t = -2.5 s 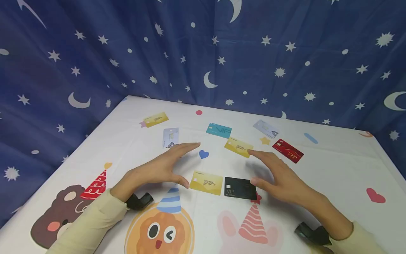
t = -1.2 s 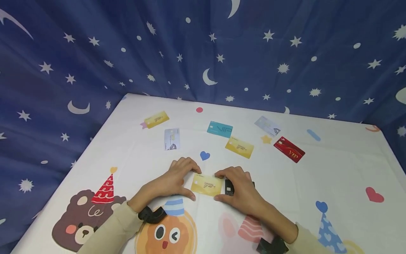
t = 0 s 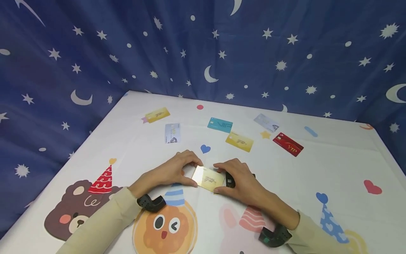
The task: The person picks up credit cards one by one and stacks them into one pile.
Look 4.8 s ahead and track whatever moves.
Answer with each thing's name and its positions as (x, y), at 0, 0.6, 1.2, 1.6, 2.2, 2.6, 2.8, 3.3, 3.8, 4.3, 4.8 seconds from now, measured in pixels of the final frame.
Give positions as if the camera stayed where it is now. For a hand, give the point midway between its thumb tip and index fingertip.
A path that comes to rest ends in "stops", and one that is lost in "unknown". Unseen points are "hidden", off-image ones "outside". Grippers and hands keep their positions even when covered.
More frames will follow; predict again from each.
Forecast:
gold VIP card: (208, 179) (208, 170) (210, 159) (208, 150) stops
left hand: (200, 176) (199, 169) (203, 155) (201, 147) (200, 148) (200, 150) (200, 149) (199, 146) stops
right hand: (214, 178) (215, 174) (217, 161) (217, 154) (217, 152) (217, 153) (217, 152) (217, 153) (217, 153) (218, 153) (221, 152)

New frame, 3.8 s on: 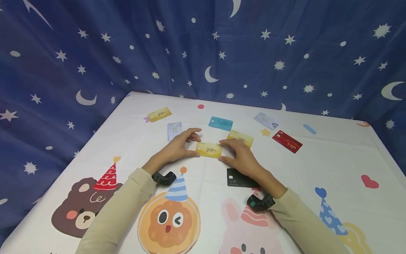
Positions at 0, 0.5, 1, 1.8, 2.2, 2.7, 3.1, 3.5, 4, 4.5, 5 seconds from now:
black VIP card: (242, 179) (242, 179) (242, 179) (247, 175) (247, 175) (246, 177) (246, 177) (247, 177) (247, 174) (248, 169) (243, 160)
left hand: (200, 142) (200, 143) (201, 142) (228, 170) (234, 176) (236, 175) (236, 177) (236, 175) (235, 172) (234, 170) (228, 160)
right hand: (218, 151) (219, 151) (222, 150) (251, 176) (250, 179) (250, 180) (251, 179) (251, 177) (252, 174) (255, 171) (248, 165)

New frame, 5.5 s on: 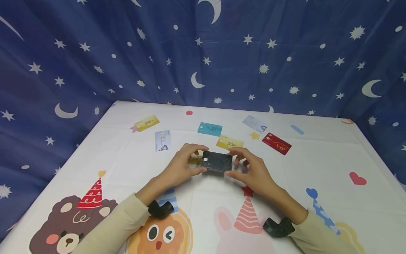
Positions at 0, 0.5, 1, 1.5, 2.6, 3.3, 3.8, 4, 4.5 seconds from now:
black VIP card: (217, 162) (208, 156) (202, 153) (199, 155) stops
left hand: (207, 159) (198, 154) (192, 152) (190, 154) stops
right hand: (227, 163) (218, 155) (210, 151) (208, 152) (206, 156) stops

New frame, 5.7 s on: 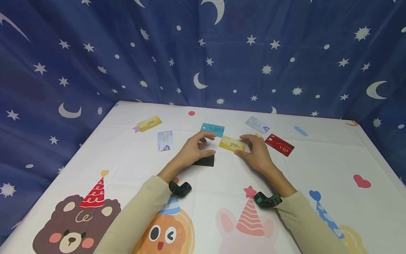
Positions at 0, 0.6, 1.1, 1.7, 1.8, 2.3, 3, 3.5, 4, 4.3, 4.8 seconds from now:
gold VIP card: (233, 145) (233, 144) (233, 144) (230, 141) (231, 142) (233, 144) (231, 147) (229, 147) (226, 144) (221, 144) (211, 145)
left hand: (215, 143) (222, 142) (223, 143) (221, 141) (222, 142) (223, 142) (223, 144) (223, 145) (218, 142) (212, 142) (201, 143)
right hand: (238, 144) (238, 145) (238, 146) (235, 147) (235, 147) (233, 148) (232, 149) (230, 149) (233, 148) (230, 147) (219, 148)

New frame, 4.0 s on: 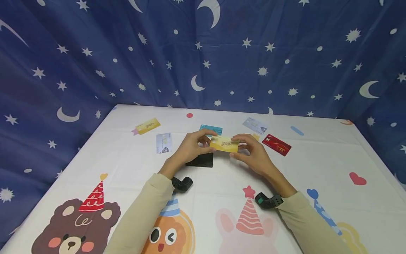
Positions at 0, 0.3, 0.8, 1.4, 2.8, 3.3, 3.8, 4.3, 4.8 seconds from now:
gold VIP card: (224, 145) (220, 144) (209, 146) (201, 154) (200, 159) stops
left hand: (216, 143) (211, 143) (200, 144) (192, 152) (192, 157) stops
right hand: (231, 148) (228, 147) (218, 149) (209, 155) (207, 163) stops

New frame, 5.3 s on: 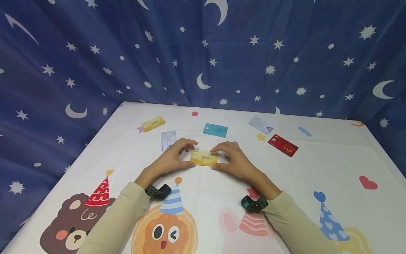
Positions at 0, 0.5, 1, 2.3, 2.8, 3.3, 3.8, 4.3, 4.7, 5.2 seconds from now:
pale silver-blue card: (169, 141) (169, 141) (169, 141) (187, 140) (188, 139) (189, 138) (188, 137) (190, 136) (191, 135) (197, 139)
left hand: (196, 154) (174, 141) (163, 137) (179, 138) (181, 137) (181, 137) (181, 133) (181, 133) (182, 132) (187, 135)
right hand: (211, 160) (203, 154) (194, 151) (191, 141) (192, 139) (194, 138) (193, 138) (194, 138) (196, 138) (204, 140)

